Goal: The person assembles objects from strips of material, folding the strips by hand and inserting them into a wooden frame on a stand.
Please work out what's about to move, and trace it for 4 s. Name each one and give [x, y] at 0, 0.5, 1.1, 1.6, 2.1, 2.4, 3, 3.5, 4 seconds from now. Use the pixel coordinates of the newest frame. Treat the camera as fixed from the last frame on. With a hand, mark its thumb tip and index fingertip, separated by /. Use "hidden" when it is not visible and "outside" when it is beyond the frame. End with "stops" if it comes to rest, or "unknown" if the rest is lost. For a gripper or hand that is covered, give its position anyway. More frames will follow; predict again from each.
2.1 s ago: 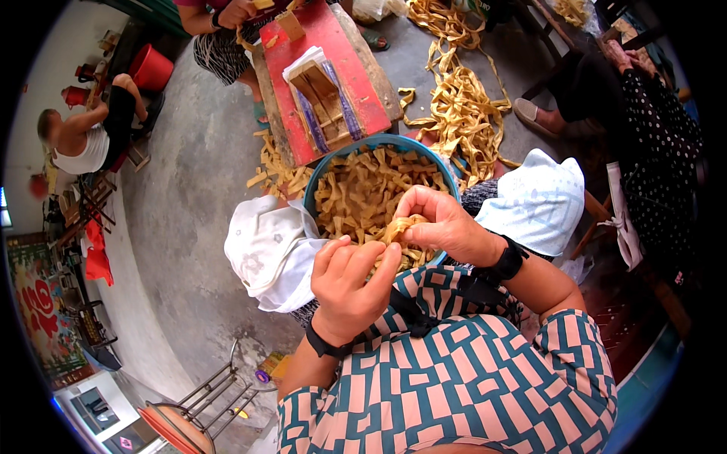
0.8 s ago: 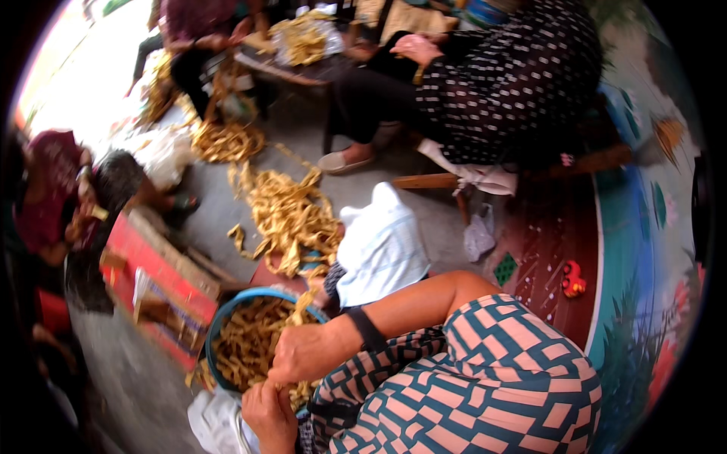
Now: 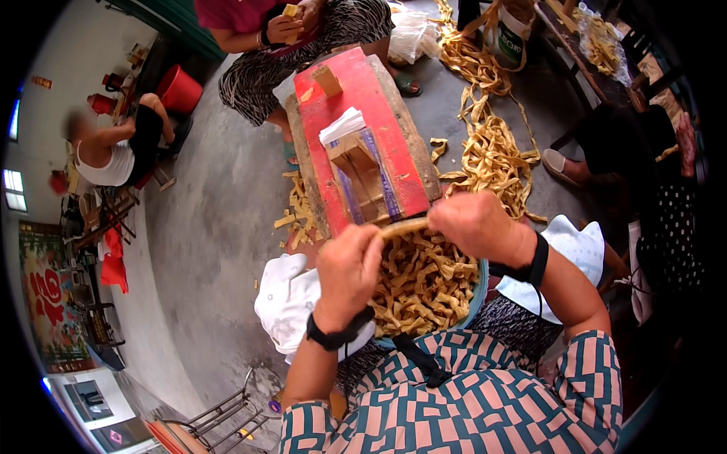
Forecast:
long yellow tofu-skin strip: [406, 227] [375, 177] [479, 237] [399, 335] [416, 315] [428, 298] [439, 271] [426, 301] [429, 291]
left hand: [379, 240]/[378, 237] [344, 188]/[345, 188] [403, 294]/[412, 298] [362, 385]/[370, 386] [419, 333]/[427, 328] [431, 324]/[433, 316] [416, 321]/[417, 310] [417, 300]/[419, 294] [429, 310]/[424, 306]
right hand: [437, 224]/[446, 225] [407, 171]/[412, 172] [427, 295]/[421, 286] [438, 306]/[434, 296] [423, 327]/[420, 335] [435, 307]/[425, 311] [444, 275]/[431, 274] [435, 299]/[427, 301] [432, 291]/[422, 280]

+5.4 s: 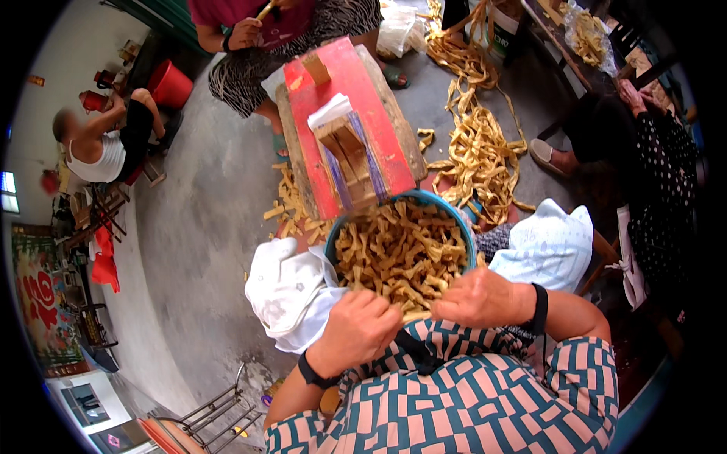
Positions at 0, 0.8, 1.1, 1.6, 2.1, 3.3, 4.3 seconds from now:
long yellow tofu-skin strip: [417, 316] [352, 157] [398, 181] [416, 288] [402, 289] [414, 274] [399, 287]
left hand: [401, 325]/[394, 320] [323, 169]/[324, 169] [339, 223]/[341, 215] [394, 309]/[400, 319] [412, 323]/[409, 312] [400, 300]/[407, 293] [361, 290]/[367, 296]
right hand: [441, 313]/[448, 309] [386, 143]/[386, 142] [416, 181]/[410, 174] [425, 262]/[417, 250] [419, 311]/[416, 310] [417, 275]/[406, 261] [431, 287]/[434, 280]

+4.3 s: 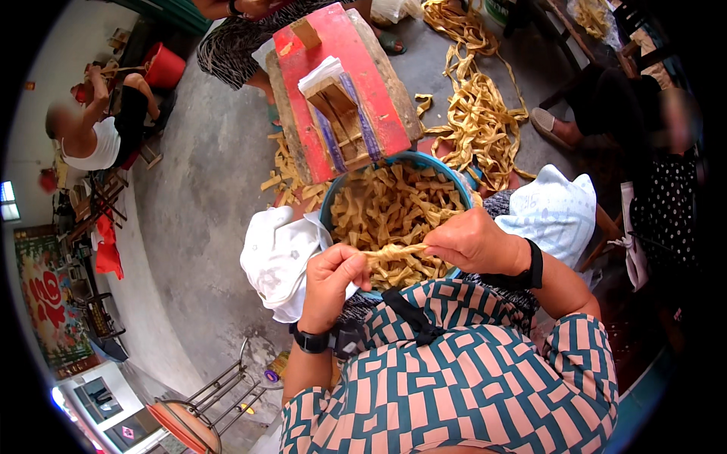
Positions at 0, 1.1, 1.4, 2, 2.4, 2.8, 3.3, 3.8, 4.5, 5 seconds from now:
long yellow tofu-skin strip: [396, 251] [340, 115] [400, 125] [354, 243] [398, 239] [402, 240] [406, 239] [403, 251] stops
left hand: [356, 254]/[363, 260] [314, 129]/[315, 127] [339, 182]/[336, 169] [288, 279]/[307, 288] [401, 270]/[403, 261] [393, 257]/[397, 249] [401, 267]/[404, 261] [417, 272]/[409, 269] [391, 260]/[386, 236] [389, 258]/[385, 250]
right hand: [429, 251]/[433, 244] [375, 107]/[377, 105] [418, 129]/[415, 124] [414, 224]/[410, 215] [413, 259]/[406, 265] [417, 241]/[412, 245] [413, 236]/[406, 228] [409, 256]/[396, 241] [429, 245]/[431, 241] [434, 244]/[432, 240]

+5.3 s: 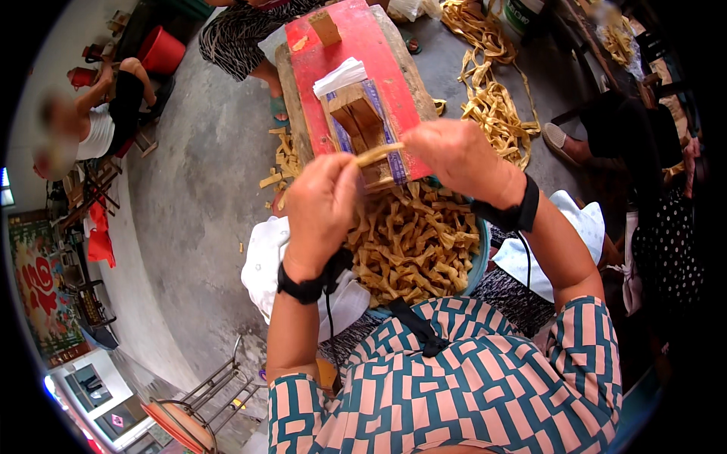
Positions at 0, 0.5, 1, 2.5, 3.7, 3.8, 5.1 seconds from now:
long yellow tofu-skin strip: [378, 153] [413, 176] [397, 267] [430, 267] [429, 297] [429, 300] [369, 134]
left hand: [354, 169]/[353, 166] [357, 216]/[359, 205] [348, 303]/[371, 306] [420, 286]/[420, 282] [422, 299]/[412, 296] [416, 309]/[409, 305] [343, 147]/[340, 144]
right hand: [417, 149]/[417, 146] [439, 176]/[434, 170] [433, 247]/[435, 238] [431, 271]/[417, 250] [451, 291]/[454, 289] [456, 295]/[459, 292] [404, 127]/[407, 125]

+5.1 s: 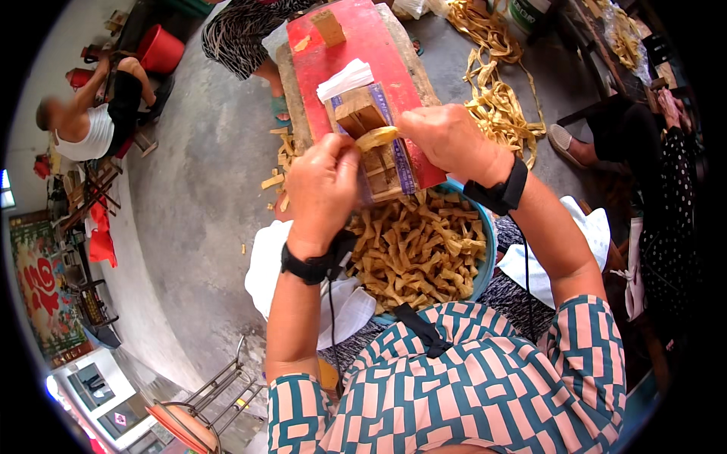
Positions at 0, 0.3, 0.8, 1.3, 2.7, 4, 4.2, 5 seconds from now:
long yellow tofu-skin strip: [378, 137] [431, 176] [420, 278] [390, 326] [431, 272] [422, 276] [426, 291] [374, 137]
left hand: [352, 151]/[349, 148] [376, 226]/[370, 208] [408, 284]/[414, 294] [402, 380]/[404, 360] [430, 290]/[424, 288] [363, 277]/[361, 272] [419, 297]/[420, 282] [345, 146]/[345, 143]
right hand: [412, 131]/[416, 128] [449, 180]/[450, 175] [439, 264]/[440, 258] [430, 322]/[423, 323] [435, 274]/[422, 251] [456, 277]/[461, 275] [443, 289]/[449, 287] [402, 133]/[413, 129]

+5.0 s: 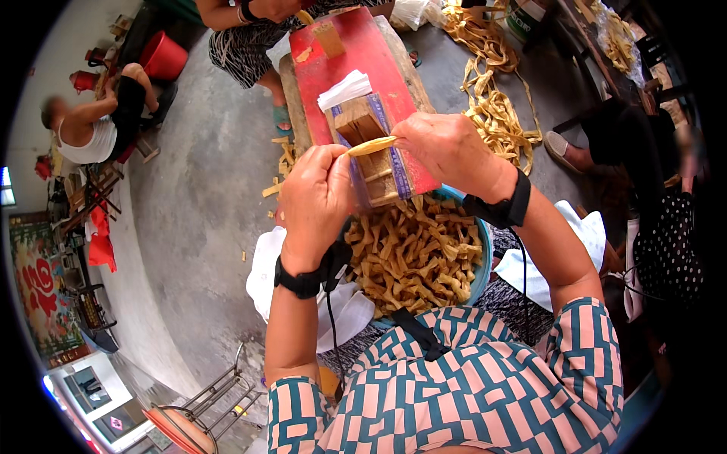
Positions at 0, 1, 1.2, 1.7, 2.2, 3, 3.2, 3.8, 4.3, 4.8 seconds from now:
long yellow tofu-skin strip: [371, 146] [419, 302] [398, 321] [410, 298] [434, 304] [426, 288] [417, 286] [413, 275] [426, 296] [375, 140]
left hand: [343, 155]/[343, 152] [400, 309]/[406, 318] [340, 356]/[358, 358] [414, 321]/[410, 318] [402, 308]/[416, 301] [426, 302]/[413, 294] [422, 303]/[414, 301] [367, 281]/[364, 266] [407, 304]/[405, 295] [343, 151]/[342, 149]
right hand: [399, 142]/[409, 139] [437, 288]/[433, 280] [445, 289]/[444, 282] [422, 314]/[414, 320] [441, 306]/[431, 308] [430, 294]/[406, 269] [422, 292]/[405, 271] [448, 275]/[447, 269] [451, 295]/[452, 290] [410, 136]/[414, 133]

